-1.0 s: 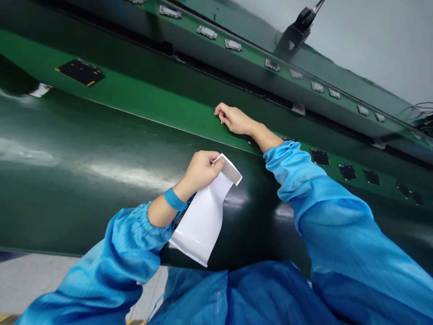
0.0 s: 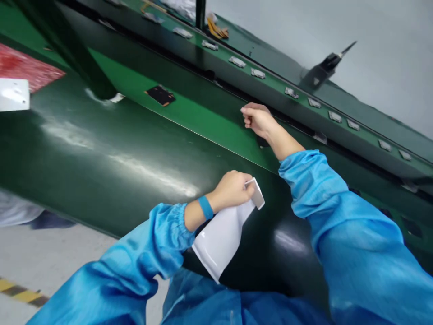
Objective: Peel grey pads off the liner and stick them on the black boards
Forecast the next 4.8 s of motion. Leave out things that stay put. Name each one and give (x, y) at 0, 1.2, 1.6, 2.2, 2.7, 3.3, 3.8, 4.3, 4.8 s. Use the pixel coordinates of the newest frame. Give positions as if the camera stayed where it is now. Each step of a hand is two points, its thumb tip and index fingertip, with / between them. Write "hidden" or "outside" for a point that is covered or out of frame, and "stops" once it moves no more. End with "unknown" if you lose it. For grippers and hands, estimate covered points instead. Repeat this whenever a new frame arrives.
white liner sheet with grey pads: (223, 235) hidden (223, 241) (219, 234) (222, 226) (282, 248) (272, 244) (267, 239) (259, 225)
right hand: (237, 110)/(244, 111) (166, 103)/(166, 97) (172, 108)/(172, 99) (178, 114)/(190, 116) (275, 175)/(271, 184) (305, 214)/(294, 203) (295, 212)/(291, 198) (290, 204)/(283, 201) (277, 188)/(271, 185)

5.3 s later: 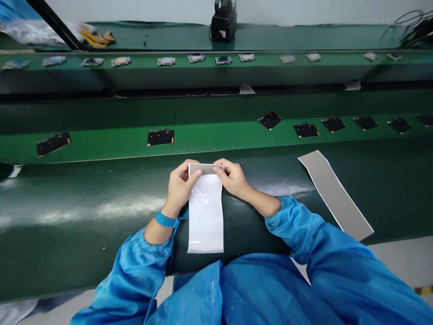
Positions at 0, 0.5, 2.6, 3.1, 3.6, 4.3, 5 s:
white liner sheet with grey pads: (206, 209) (202, 210) (211, 191) (206, 192) (210, 211) (204, 215) (202, 217)
right hand: (211, 169)/(211, 172) (212, 166)/(214, 168) (203, 172)/(213, 166) (203, 176)/(209, 164) (212, 169)/(214, 165) (219, 172)/(221, 175) (218, 172)/(217, 168)

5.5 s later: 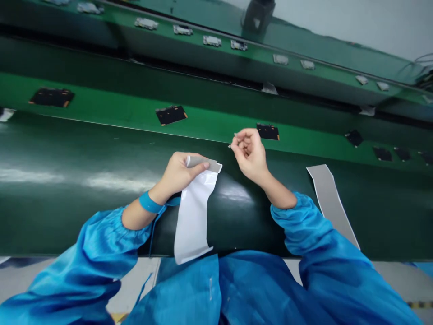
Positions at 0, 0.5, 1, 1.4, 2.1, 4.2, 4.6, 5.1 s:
white liner sheet with grey pads: (194, 209) (180, 213) (181, 215) (181, 218) (189, 231) (194, 200) (189, 204) (189, 204)
left hand: (212, 165)/(211, 166) (199, 168)/(204, 169) (203, 168)/(207, 170) (204, 170)/(209, 173) (214, 182)/(208, 184) unknown
right hand: (232, 146)/(235, 139) (176, 124)/(167, 119) (185, 129)/(178, 123) (197, 130)/(190, 116) (88, 113)/(83, 109) (205, 160)/(204, 159) (209, 165)/(210, 166) (210, 162)/(212, 165)

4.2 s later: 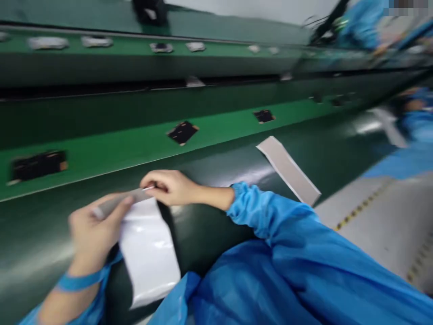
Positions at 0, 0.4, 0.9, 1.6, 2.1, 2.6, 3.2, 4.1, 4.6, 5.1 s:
white liner sheet with grey pads: (147, 246) (140, 257) (139, 257) (137, 259) (146, 285) (151, 286) (151, 286) (158, 283) (163, 280) (168, 277)
right hand: (144, 193)/(143, 191) (151, 196)/(152, 197) (149, 193)/(152, 196) (151, 192)/(144, 190) (14, 182)/outside (17, 190)/outside (40, 184)/outside outside outside outside

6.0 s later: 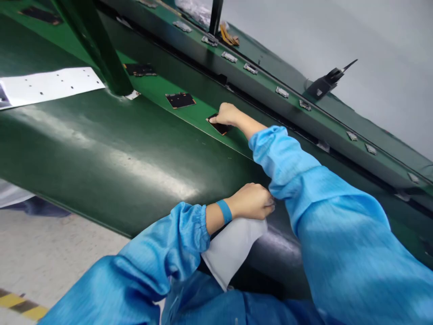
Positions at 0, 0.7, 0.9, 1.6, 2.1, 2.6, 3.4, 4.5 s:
white liner sheet with grey pads: (233, 246) (248, 219) (249, 219) (252, 219) (249, 221) (242, 234) (241, 236) (238, 236)
left hand: (272, 207)/(266, 210) (265, 182)/(255, 186) (267, 183)/(257, 186) (268, 181)/(258, 185) (265, 181)/(257, 184) (264, 191)/(258, 196) stops

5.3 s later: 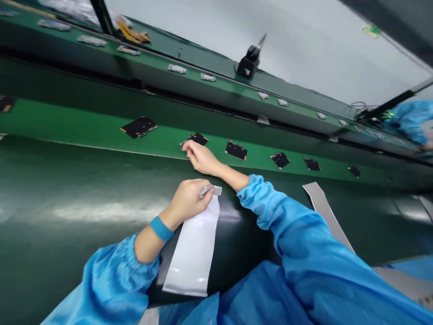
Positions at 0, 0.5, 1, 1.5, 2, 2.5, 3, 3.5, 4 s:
black board with orange tabs: (139, 127) (139, 127) (139, 127) (139, 127) (139, 127) (181, 135) (194, 135) (192, 141) (190, 145)
right hand: (188, 153)/(183, 153) (200, 146)/(195, 143) (206, 151)/(201, 152) (212, 151)/(208, 152) (219, 152)/(218, 136) (184, 143)/(186, 143) (202, 126)/(202, 126) (189, 130)/(187, 130) (180, 140)/(181, 141)

